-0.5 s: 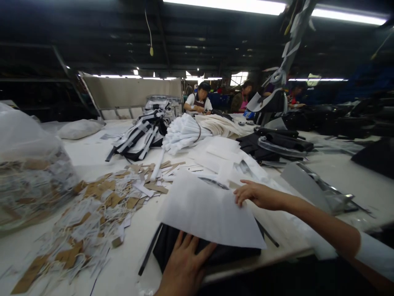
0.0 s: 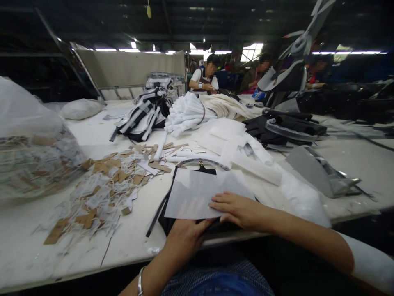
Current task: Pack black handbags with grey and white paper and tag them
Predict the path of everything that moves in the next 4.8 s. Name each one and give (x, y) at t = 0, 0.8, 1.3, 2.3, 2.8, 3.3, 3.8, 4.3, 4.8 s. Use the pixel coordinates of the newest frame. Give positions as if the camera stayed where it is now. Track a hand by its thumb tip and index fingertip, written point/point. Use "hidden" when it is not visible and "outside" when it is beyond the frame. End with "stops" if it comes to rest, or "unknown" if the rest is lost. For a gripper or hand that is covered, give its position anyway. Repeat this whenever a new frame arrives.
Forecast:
large grey-white tissue sheet: (206, 194) (200, 173) (196, 194) (208, 205) (207, 204) (211, 206) (212, 205) (210, 204) (208, 204)
left hand: (204, 229)/(216, 214) (201, 231)/(216, 215) (246, 181)/(248, 169) unknown
right hand: (220, 221)/(209, 205) (221, 193)/(206, 185) (212, 202)/(209, 211) (226, 225)/(204, 207) (219, 230)/(203, 211) (219, 233)/(204, 212) (222, 221)/(210, 202) (222, 210)/(208, 206) (223, 211)/(208, 209)

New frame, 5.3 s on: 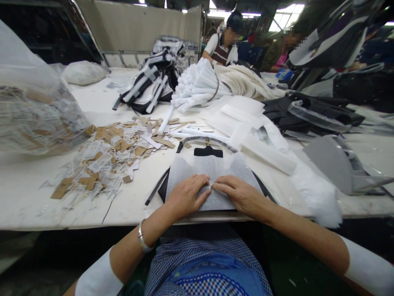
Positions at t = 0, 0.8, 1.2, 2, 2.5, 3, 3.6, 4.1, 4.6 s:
black handbag: (211, 185) (211, 185) (211, 185) (211, 185) (211, 185) (211, 185) (211, 185) (211, 176) (210, 185)
large grey-white tissue sheet: (211, 183) (210, 184) (210, 184) (210, 184) (212, 183) (211, 179) (211, 165) (212, 157) (211, 169)
left hand: (210, 192)/(212, 183) (210, 193)/(211, 185) (210, 192)/(211, 185) (209, 193)/(211, 186) (210, 201)/(213, 181) (203, 199)/(212, 177) (197, 168)/(201, 162) (198, 159)/(199, 159) (199, 163)/(198, 163)
right hand: (227, 192)/(210, 187) (228, 192)/(212, 187) (229, 193)/(212, 187) (230, 195)/(211, 191) (226, 194)/(215, 178) (229, 194)/(219, 175) (230, 171)/(221, 164) (232, 160)/(224, 159) (223, 164)/(218, 161)

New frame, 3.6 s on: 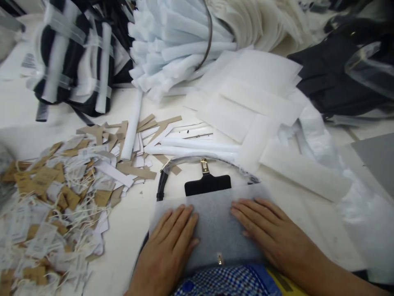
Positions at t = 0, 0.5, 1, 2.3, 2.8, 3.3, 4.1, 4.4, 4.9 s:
black handbag: (215, 234) (217, 240) (217, 242) (219, 244) (217, 253) (218, 252) (216, 253) (216, 257) (216, 257)
large grey-white tissue sheet: (215, 230) (218, 249) (218, 245) (225, 261) (221, 279) stops
white rectangular foam pad: (305, 171) (305, 171) (305, 171) (305, 171) (305, 171) (305, 171) (305, 171) (302, 177) (217, 223)
left hand: (193, 238)/(199, 218) (191, 250)/(193, 238) (196, 225)/(194, 215) (226, 278)/(230, 245) (229, 287)/(227, 250) outside/(228, 289) outside outside outside
right hand: (247, 230)/(230, 212) (256, 241)/(240, 232) (234, 211)/(224, 202) (211, 183)/(211, 174) (232, 267)/(212, 260) (235, 270)/(215, 276) (224, 280)/(221, 274) (293, 199)/(292, 175) outside/(254, 277)

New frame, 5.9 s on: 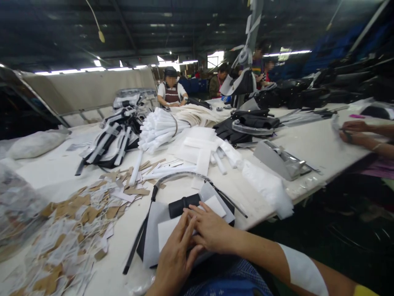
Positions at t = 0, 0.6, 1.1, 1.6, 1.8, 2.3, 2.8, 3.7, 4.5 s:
black handbag: (188, 224) (188, 224) (188, 224) (188, 224) (188, 224) (188, 224) (188, 224) (180, 224) (177, 217)
large grey-white tissue sheet: (187, 226) (187, 226) (187, 226) (187, 226) (187, 226) (187, 226) (187, 226) (174, 226) (170, 218)
white rectangular foam pad: (191, 224) (191, 225) (189, 219) (190, 217) (189, 216) (190, 220) (191, 219) (175, 223) (169, 217)
white foam tube: (220, 163) (223, 162) (239, 217) (214, 230) hidden hidden hidden hidden hidden
left hand: (198, 242)/(194, 217) (182, 241)/(197, 221) (180, 238)/(197, 218) (192, 244)/(198, 217) (189, 240)/(198, 218) (193, 238)/(204, 222) (197, 235)/(211, 220) (194, 234)/(196, 217) (180, 226)/(187, 210)
right hand: (189, 242)/(182, 221) (227, 173)/(226, 160) (276, 223)/(268, 211) (234, 235)/(220, 231) (233, 236)/(220, 232) (222, 225)/(209, 220) (243, 229)/(238, 216) (219, 218)/(216, 208) (255, 181)/(250, 177)

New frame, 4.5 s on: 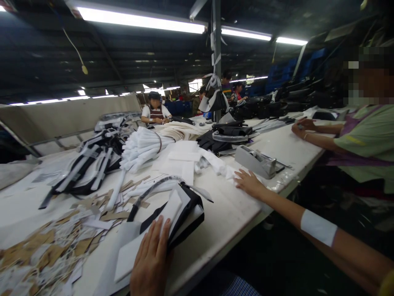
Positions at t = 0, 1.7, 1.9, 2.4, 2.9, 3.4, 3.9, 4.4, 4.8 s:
black handbag: (159, 234) (159, 238) (163, 238) (159, 245) stops
large grey-white tissue sheet: (151, 237) (158, 240) (163, 240) (157, 248) stops
white rectangular foam pad: (150, 236) (160, 232) (169, 233) (169, 241) (170, 240) (169, 240) (163, 245) (163, 244) (161, 243)
translucent paper strip: hidden hidden (171, 195) (171, 195) (171, 195) (169, 200) (168, 199) (170, 195) (191, 240)
left hand: (162, 244)/(168, 222) (168, 244)/(177, 224) (179, 245)/(186, 228) (183, 254)/(186, 235) (185, 250)/(186, 234) (183, 252)/(185, 233) (178, 259)/(182, 238) (176, 258)/(182, 236) (173, 253)/(180, 233)
right hand: (238, 185)/(233, 181) (197, 190)/(195, 191) (201, 179)/(199, 177) (191, 184)/(185, 183) (197, 189)/(189, 181) (169, 201)/(177, 199) (169, 199)/(175, 197) (174, 209)/(171, 199) (201, 242)/(181, 239)

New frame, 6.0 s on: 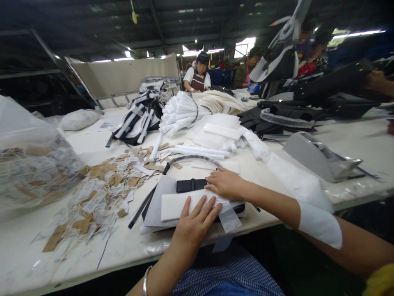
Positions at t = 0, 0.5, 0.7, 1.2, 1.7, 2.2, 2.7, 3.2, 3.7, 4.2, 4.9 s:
translucent paper strip: (228, 214) (226, 215) (225, 216) (223, 214) (223, 205) (229, 226) (229, 232) (232, 230) (230, 222) (220, 188) (214, 185)
left hand: (213, 219)/(220, 205) (210, 218)/(221, 205) (206, 217)/(221, 205) (204, 217)/(221, 205) (204, 218)/(220, 204) (205, 217)/(220, 203) (204, 218)/(219, 204) (205, 217)/(218, 202) (205, 217)/(216, 202) (207, 218)/(218, 204) (209, 218)/(217, 203)
right hand: (204, 188)/(205, 184) (240, 200)/(231, 191) (247, 247)/(232, 244) (241, 251)/(227, 248) (237, 222)/(223, 219) (251, 250)/(234, 245) (251, 280)/(238, 260) (224, 224)/(219, 205) (220, 210)/(219, 205) (213, 180)/(214, 176) (215, 189)/(210, 188)

